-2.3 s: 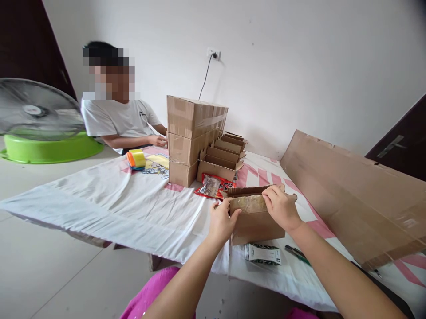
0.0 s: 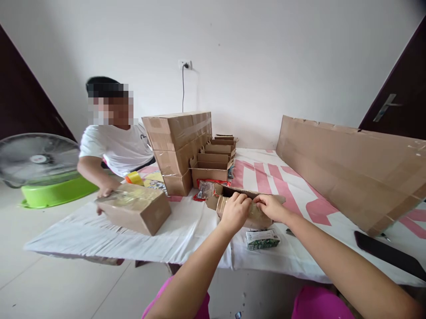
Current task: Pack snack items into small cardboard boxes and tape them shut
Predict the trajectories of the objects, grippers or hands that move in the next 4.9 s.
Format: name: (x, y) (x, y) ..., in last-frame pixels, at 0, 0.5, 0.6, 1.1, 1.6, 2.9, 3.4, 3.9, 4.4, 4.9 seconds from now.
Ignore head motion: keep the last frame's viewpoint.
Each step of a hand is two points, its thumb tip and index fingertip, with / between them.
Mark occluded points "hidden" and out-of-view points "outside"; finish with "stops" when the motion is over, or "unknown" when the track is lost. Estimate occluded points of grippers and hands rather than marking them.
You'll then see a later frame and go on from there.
left hand: (249, 204)/(252, 202) (250, 204)/(250, 208) (249, 205)/(249, 208) (247, 209)/(247, 213) (242, 212)/(243, 215) (248, 215)/(249, 216) (248, 214)/(249, 215) (248, 213)/(248, 214) (249, 211)/(250, 211) (231, 207)/(233, 204)

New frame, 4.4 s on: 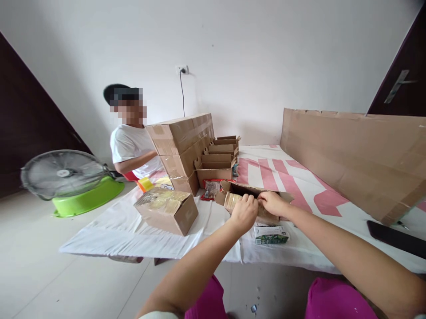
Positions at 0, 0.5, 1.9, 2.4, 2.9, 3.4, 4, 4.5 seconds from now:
small open cardboard box with taped flap: (254, 202) (253, 204) (246, 200) stops
green utility knife: (300, 226) (300, 226) (253, 209) (243, 208) (241, 208) stops
left hand: (253, 206)/(255, 206) (236, 204)/(238, 200) (227, 203)/(228, 190) (233, 204)/(228, 188) (233, 205)/(231, 193) (233, 205)/(233, 194) (233, 205)/(233, 196) (232, 201)/(233, 198)
right hand: (259, 201)/(256, 205) (264, 194)/(261, 196) (254, 212)/(252, 200) (250, 213)/(239, 202) (248, 213)/(237, 203) (251, 211)/(234, 199) (242, 210)/(236, 197) (247, 212)/(236, 198)

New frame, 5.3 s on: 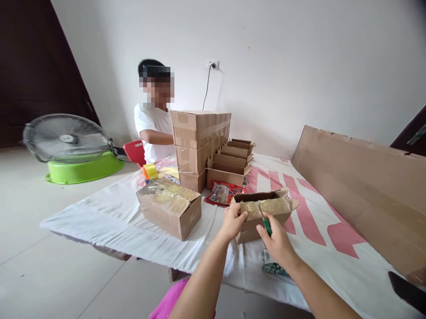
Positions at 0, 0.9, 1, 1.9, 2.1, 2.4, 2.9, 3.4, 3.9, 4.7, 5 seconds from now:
green utility knife: (267, 225) (272, 197) (273, 194) (337, 296) (322, 259) (280, 230) (280, 227) (276, 224) (289, 242) (275, 211) (271, 210)
left hand: (246, 213)/(247, 213) (248, 212)/(247, 218) (246, 212)/(244, 218) (252, 215)/(252, 208) (254, 217)/(251, 199) (258, 221)/(260, 214) (258, 224)/(261, 217) (259, 223)/(261, 218) (258, 222)/(261, 217) (261, 225)/(265, 220) (261, 225)/(264, 221)

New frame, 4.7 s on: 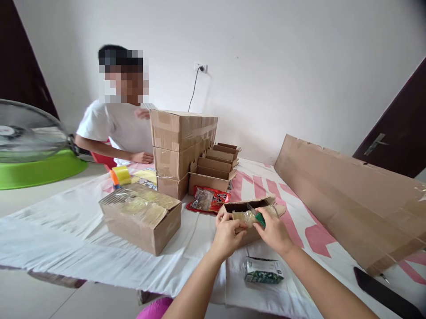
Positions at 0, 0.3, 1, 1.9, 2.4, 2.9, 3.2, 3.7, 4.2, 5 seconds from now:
green utility knife: (259, 217) (254, 216) (258, 207) (304, 192) (305, 309) (295, 254) (265, 234) (263, 230) (260, 226) (276, 212)
right hand: (258, 222)/(256, 209) (258, 219)/(252, 212) (260, 213)/(256, 204) (299, 196)/(299, 189) (320, 316)/(299, 304) (293, 258)/(289, 245) (269, 238)/(262, 228) (267, 236)/(261, 225) (262, 230)/(258, 220) (265, 215)/(270, 204)

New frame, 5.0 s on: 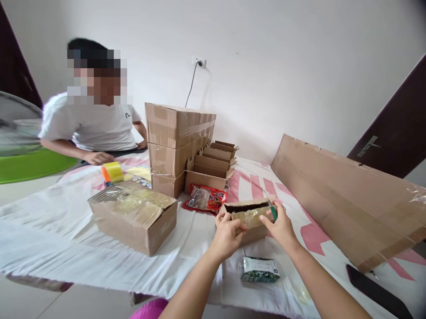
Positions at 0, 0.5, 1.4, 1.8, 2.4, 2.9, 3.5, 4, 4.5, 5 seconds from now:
small open cardboard box with taped flap: (250, 221) (248, 222) (252, 222) (252, 223) (253, 225) (253, 224) (254, 227) (257, 226) (255, 225) (260, 231)
green utility knife: (274, 212) (257, 203) (266, 222) (264, 226) (275, 213) (280, 223) (259, 214) (269, 206) (311, 249) (328, 273)
left hand: (242, 233)/(245, 231) (241, 234)/(246, 232) (241, 234)/(247, 234) (242, 235)/(247, 234) (243, 235)/(247, 235) (242, 234)/(245, 232) (245, 231)/(252, 227) (245, 233)/(253, 231) (240, 229)/(244, 216) (246, 249)/(250, 245)
right hand: (262, 214)/(267, 203) (254, 210)/(254, 207) (252, 224)/(258, 225) (257, 228)/(259, 227) (262, 217)/(266, 217) (270, 220)/(272, 216) (255, 220)/(258, 224) (258, 203)/(261, 208) (293, 242)/(301, 253) (316, 269)/(325, 277)

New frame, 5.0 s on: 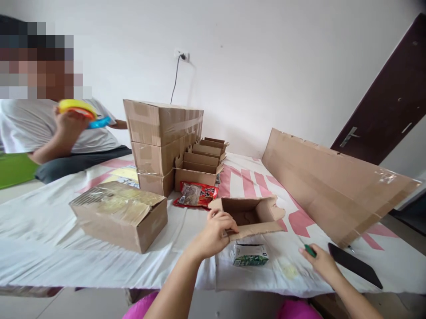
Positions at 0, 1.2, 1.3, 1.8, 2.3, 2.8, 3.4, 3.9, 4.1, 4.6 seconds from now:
small open cardboard box with taped flap: (248, 219) (248, 232) (247, 233) (244, 234) (243, 236) (244, 234) (246, 232) (245, 237) stops
green utility knife: (310, 251) (272, 233) (274, 230) (263, 238) (257, 235) (255, 231) (254, 227) (244, 229) (242, 218) (241, 208)
left hand: (235, 236)/(238, 232) (238, 222)/(243, 219) (238, 222)/(242, 220) (231, 219)/(243, 217) (231, 219)/(241, 216) (232, 218)/(242, 217) (243, 223)/(244, 224) (244, 222)/(246, 223) (243, 221)/(244, 226) (243, 222)/(242, 224)
right hand: (300, 248)/(308, 255) (266, 243)/(266, 230) (267, 238)/(266, 226) (269, 241)/(258, 234) (261, 238)/(251, 229) (259, 234)/(248, 228) (256, 225)/(248, 222) (249, 227)/(238, 222) (244, 221)/(239, 217) (241, 212)/(240, 207)

